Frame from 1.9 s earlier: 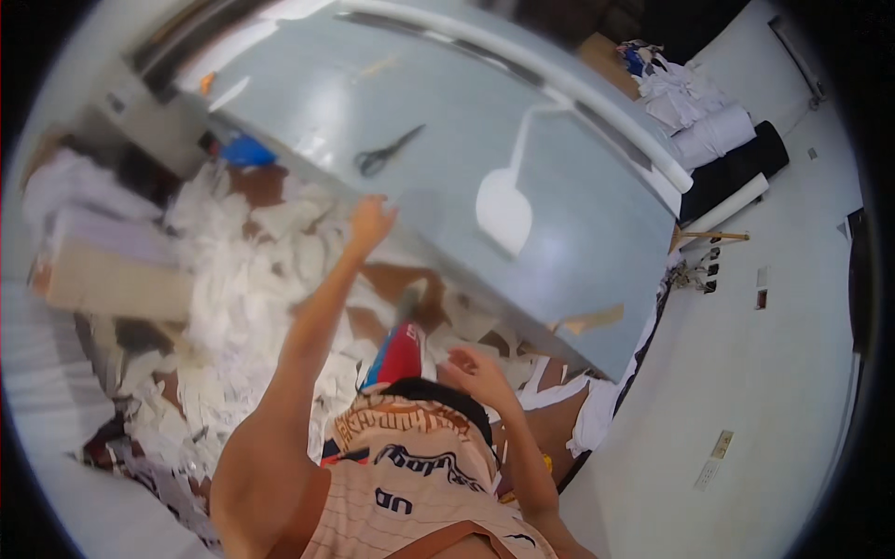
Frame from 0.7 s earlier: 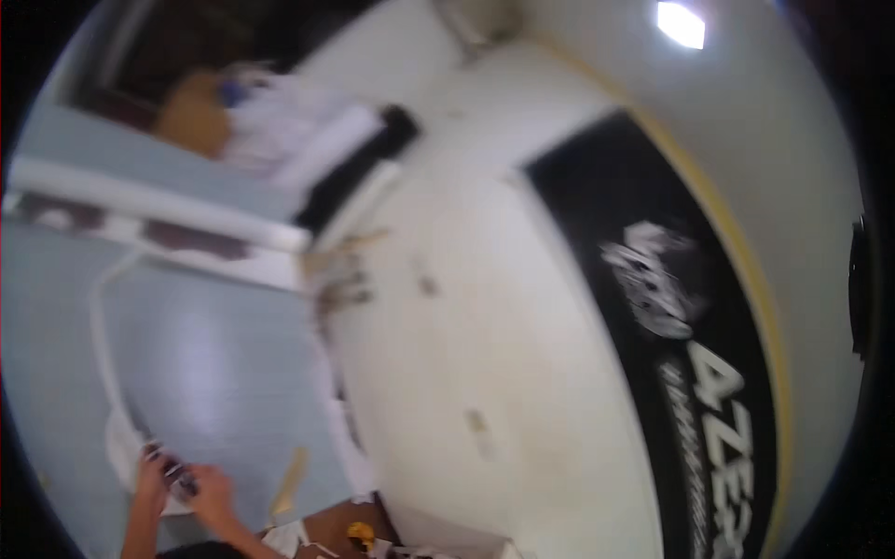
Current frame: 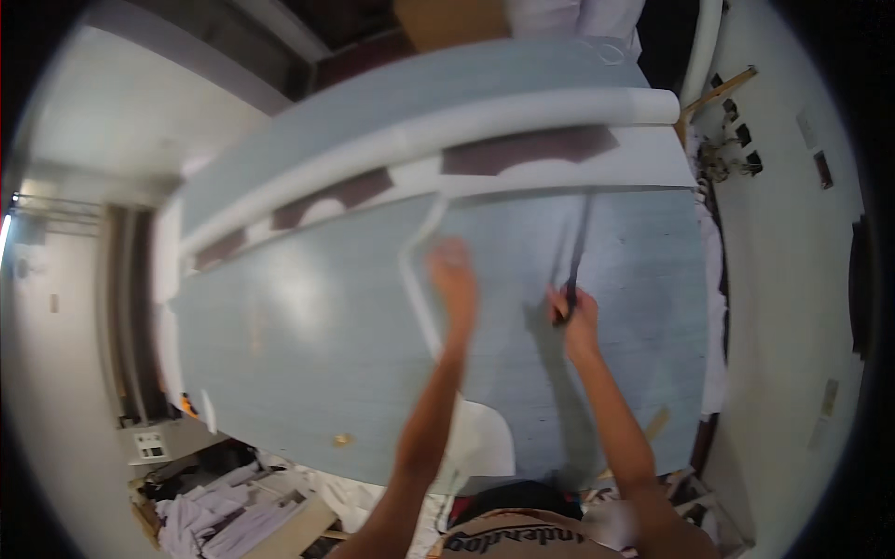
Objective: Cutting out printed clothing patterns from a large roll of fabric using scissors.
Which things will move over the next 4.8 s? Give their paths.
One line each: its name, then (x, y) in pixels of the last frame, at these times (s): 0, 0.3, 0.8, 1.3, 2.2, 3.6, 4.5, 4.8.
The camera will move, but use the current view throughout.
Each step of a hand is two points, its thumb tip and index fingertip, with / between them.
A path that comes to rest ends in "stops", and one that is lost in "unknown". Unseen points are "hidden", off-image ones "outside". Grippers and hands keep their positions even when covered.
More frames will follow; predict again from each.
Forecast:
large black scissors: (575, 268) (615, 209) (605, 211) (610, 320) (559, 335) (556, 487) (495, 527) (406, 476)
roll of printed jersey patterns: (420, 148) (420, 148) (410, 164) (393, 228) (317, 265) (451, 406) (396, 459) (375, 451)
left hand: (457, 250)/(448, 248) (414, 191)/(422, 208) (454, 221)/(452, 225) (459, 287)/(456, 282) (318, 267)/(321, 272) (319, 390)/(323, 391) (334, 426)/(340, 424) (337, 429)/(343, 429)
right hand: (552, 289)/(561, 301) (590, 182)/(584, 204) (574, 206)/(580, 214) (587, 297)/(589, 302) (579, 306)/(574, 304) (550, 450)/(553, 453) (501, 489)/(508, 487) (447, 460)/(453, 448)

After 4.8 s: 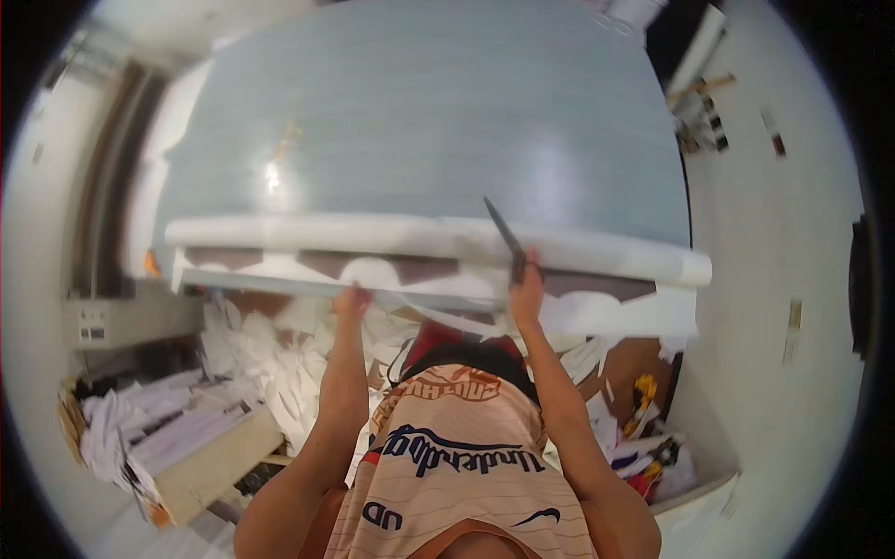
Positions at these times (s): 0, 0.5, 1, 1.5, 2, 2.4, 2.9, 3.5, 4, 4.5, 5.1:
large black scissors: (510, 243) (569, 92) (548, 156) (491, 82) (515, 12) (524, 115) (544, 256) (487, 66) (481, 24) (520, 134) (548, 362)
roll of printed jersey patterns: (441, 254) (439, 218) (430, 200) (405, 184) (400, 166) (416, 159) (417, 156) (411, 155) (398, 144) (410, 162) (417, 165)
white rounded offcut with long strip: (447, 319) (447, 319) (447, 319) (447, 319) (447, 319) (447, 319) (447, 319) hidden hidden hidden (483, 328)
left hand: (353, 278)/(358, 282) (356, 287)/(357, 291) (355, 287)/(357, 293) (357, 291)/(361, 297) (355, 293)/(360, 298) (357, 291)/(362, 296) (365, 280)/(368, 285) (365, 290)/(370, 301) (361, 281)/(367, 292) (394, 322)/(392, 307) (473, 300)/(479, 306)
right hand: (519, 272)/(530, 253) (550, 113)/(560, 116) (531, 172)/(543, 178) (492, 107)/(504, 97) (496, 28)/(508, 30) (513, 129)/(524, 134) (524, 279)/(531, 285) (481, 87)/(494, 85) (477, 40)/(496, 26) (509, 146)/(518, 157) (543, 384)/(548, 397)

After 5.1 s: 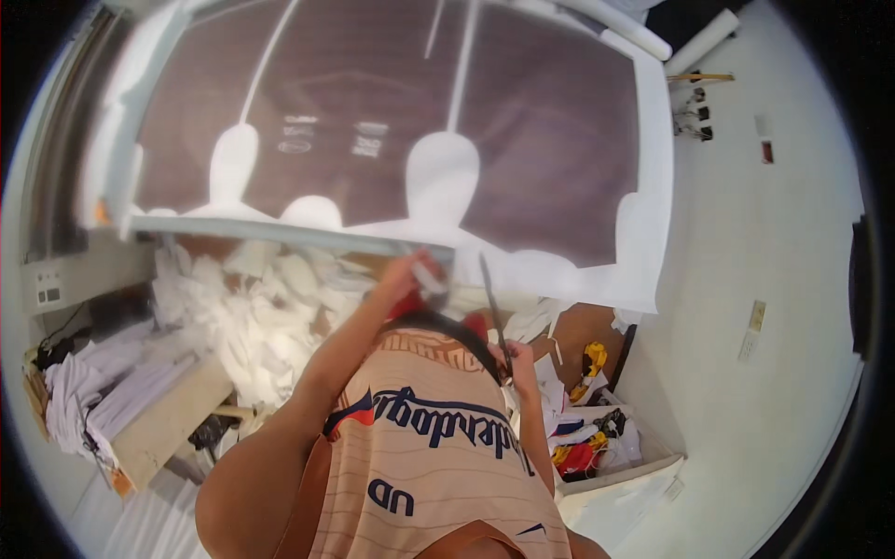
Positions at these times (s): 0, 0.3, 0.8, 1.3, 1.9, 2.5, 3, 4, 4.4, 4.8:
large black scissors: (496, 321) (495, 335) (452, 315) (441, 288) (445, 268) (447, 261) (446, 314) (470, 352) (462, 304) (454, 268)
white rounded offcut with long strip: (431, 279) hidden hidden hidden hidden hidden (329, 267) (426, 293) hidden hidden
left hand: (422, 249)/(428, 256) (448, 235)/(449, 242) (440, 238)/(436, 244) (439, 245)/(437, 247) (438, 242)/(436, 253) (439, 245)/(437, 256) (349, 295)/(342, 293) (394, 294)/(395, 284) (446, 217)/(445, 225) (447, 235)/(442, 235)
right hand: (490, 345)/(495, 359) (490, 355)/(497, 371) (444, 330)/(445, 351) (427, 301)/(427, 319) (427, 282)/(428, 298) (426, 276)/(428, 293) (438, 338)/(435, 353) (455, 374)/(456, 382) (458, 323)/(451, 341) (449, 284)/(439, 304)

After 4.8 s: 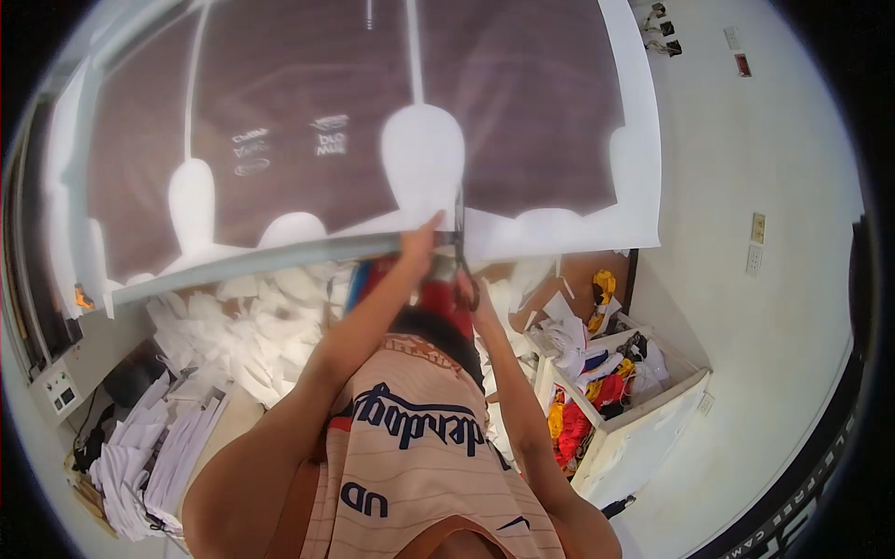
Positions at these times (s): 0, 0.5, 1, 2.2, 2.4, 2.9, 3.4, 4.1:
large black scissors: (460, 252) (457, 219) (467, 199) (509, 158) (502, 146) (504, 131) (489, 111) (477, 103)
roll of printed jersey patterns: (343, 98) (347, 99) (340, 93) (351, 91) (360, 89) (367, 80) (332, 81) (350, 87)
left hand: (442, 214)/(435, 215) (443, 220)/(439, 224) (441, 222)/(438, 219) (445, 235)/(430, 232) (445, 234)/(433, 230) (448, 236)/(435, 232) (450, 231)/(444, 228) (445, 230)/(432, 227)
right hand: (459, 270)/(454, 291) (450, 229)/(450, 252) (465, 230)/(468, 247) (520, 180)/(541, 185) (524, 164)/(540, 168) (522, 144)/(535, 142) (525, 121)/(533, 114) (506, 108)/(514, 100)

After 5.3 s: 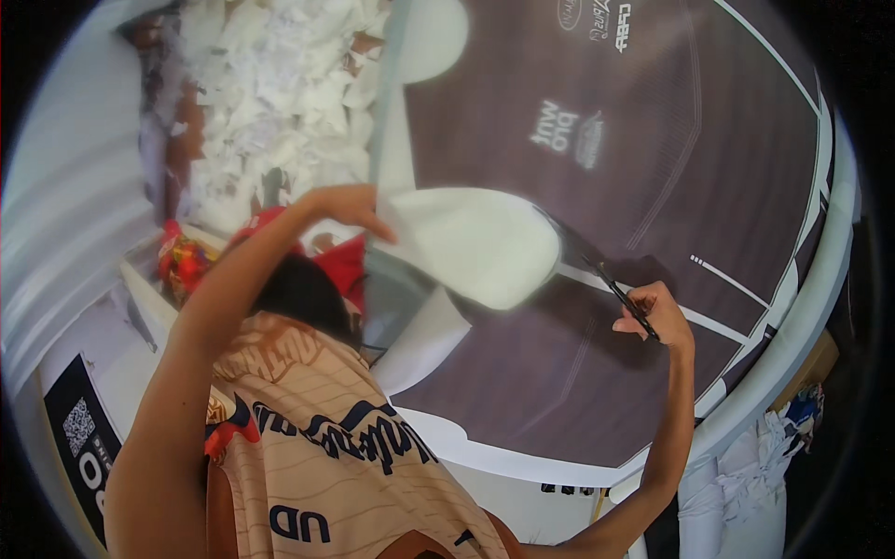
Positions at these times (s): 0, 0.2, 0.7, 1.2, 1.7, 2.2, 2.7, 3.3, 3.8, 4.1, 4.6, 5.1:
large black scissors: (610, 282) (632, 262) (637, 241) (614, 214) (609, 205) (594, 206) (538, 270) (474, 272) (444, 264) (447, 268) (443, 272) (447, 257)
roll of printed jersey patterns: (643, 175) (661, 170) (667, 160) (669, 152) (681, 153) (687, 150) (690, 162) (678, 176) (665, 185) (663, 195) (643, 183) (653, 182)
left hand: (388, 243)/(401, 223) (408, 233)/(417, 219) (422, 232)/(426, 218) (415, 238)/(425, 222) (429, 241)/(437, 229) (426, 244)/(434, 231) (441, 205)/(441, 210) (437, 189)/(452, 182) (425, 158)/(443, 147) (412, 182)/(429, 176) (384, 103)/(388, 62) (425, 188)/(409, 167)
right hand: (609, 328)/(633, 325) (641, 311)/(662, 304) (651, 283)/(675, 270) (639, 260)/(670, 236) (636, 246)/(657, 224) (612, 244)/(635, 223) (539, 307)/(565, 305) (454, 308)/(467, 323) (422, 297)/(432, 313) (424, 301)/(436, 317) (413, 301)/(434, 318) (423, 298)/(436, 314)

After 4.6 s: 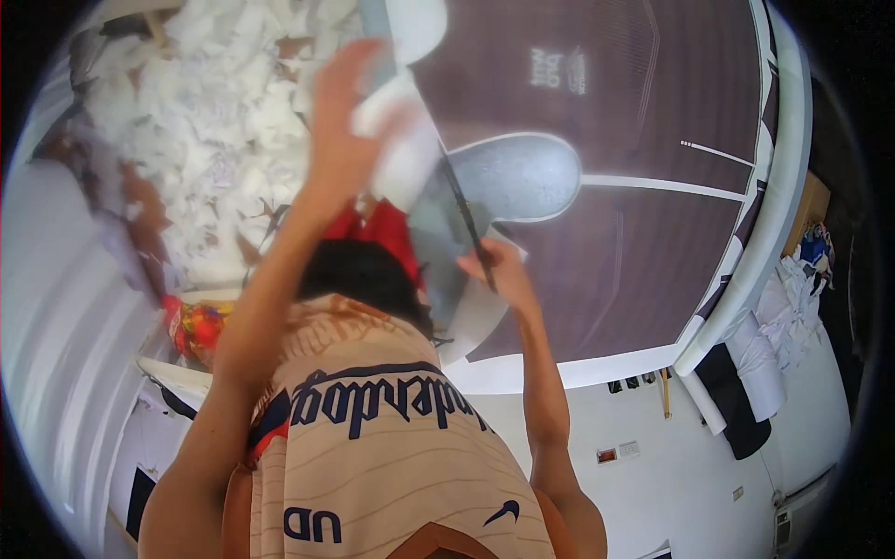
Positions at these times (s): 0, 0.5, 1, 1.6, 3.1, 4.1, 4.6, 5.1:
large black scissors: (470, 226) (469, 212) (461, 217) (456, 191) (389, 44) outside outside outside
roll of printed jersey patterns: (629, 105) (628, 96) (626, 98) (632, 83) (632, 58) (626, 66) (629, 35) outside
left hand: (385, 96)/(366, 58) (424, 159)/(398, 145) (416, 154)/(408, 154) (415, 155)/(408, 159) (401, 166)/(396, 164) (404, 178)/(397, 167) (389, 137)/(384, 136) outside
right hand: (455, 262)/(478, 269) (464, 256)/(478, 266) (456, 251)/(467, 260) (447, 224)/(463, 235) (374, 68)/(386, 95) (356, 8)/(362, 32) outside outside

